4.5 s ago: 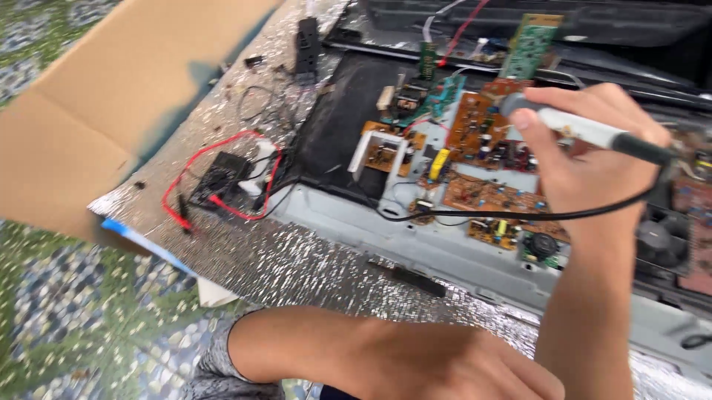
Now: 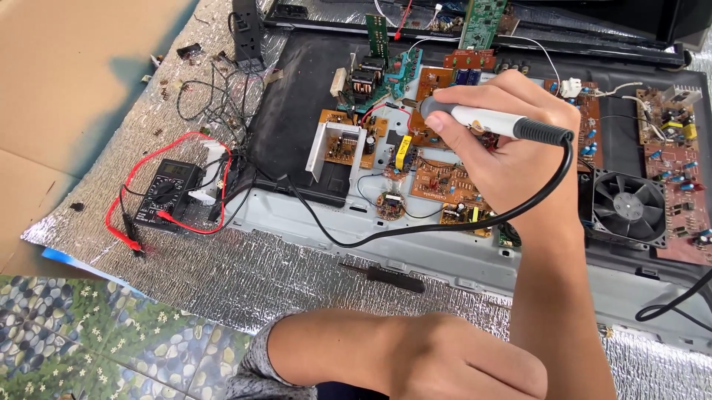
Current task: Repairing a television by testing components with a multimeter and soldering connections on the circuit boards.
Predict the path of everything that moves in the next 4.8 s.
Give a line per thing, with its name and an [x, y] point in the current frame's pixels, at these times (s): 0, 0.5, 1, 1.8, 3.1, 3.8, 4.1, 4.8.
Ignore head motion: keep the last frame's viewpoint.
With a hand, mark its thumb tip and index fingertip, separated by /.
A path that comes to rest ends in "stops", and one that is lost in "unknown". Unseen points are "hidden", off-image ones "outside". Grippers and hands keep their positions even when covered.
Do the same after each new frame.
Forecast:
white and grey soldering iron: [487, 120] [497, 112] [519, 104] [472, 114] [560, 91] [521, 87] [524, 89] [531, 85]
right hand: [431, 111]/[437, 100] [441, 102]/[447, 96] [455, 95]/[466, 87] [447, 117]/[445, 97] [509, 87]/[516, 76] [493, 88]/[517, 145] [493, 90]/[516, 146] [491, 80]/[501, 98]

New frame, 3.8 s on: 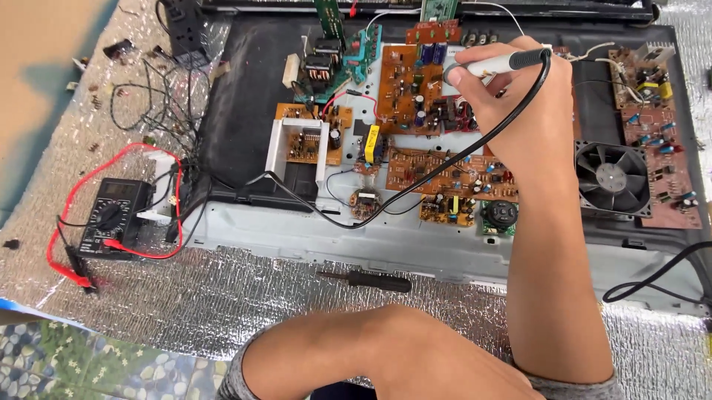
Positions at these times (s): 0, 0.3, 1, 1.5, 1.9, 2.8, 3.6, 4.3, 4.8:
white and grey soldering iron: [492, 66] [496, 67] [504, 63] [449, 79] [442, 78] [442, 79] [453, 63] [457, 59] [468, 49]
left hand: outside/[523, 374] [539, 379]/[520, 345] [537, 307]/[510, 256] [425, 218]/[386, 161] [327, 109]/[297, 53] [328, 128]/[292, 63] [335, 128]/[294, 64] [108, 380]/outside unknown
right hand: [462, 69]/[493, 130] [462, 71]/[492, 131] [460, 60]/[471, 79] [422, 76]/[418, 59] [416, 77]/[412, 62] [420, 80]/[417, 62] [420, 74]/[421, 72] [425, 71]/[430, 71] [430, 60]/[432, 66]

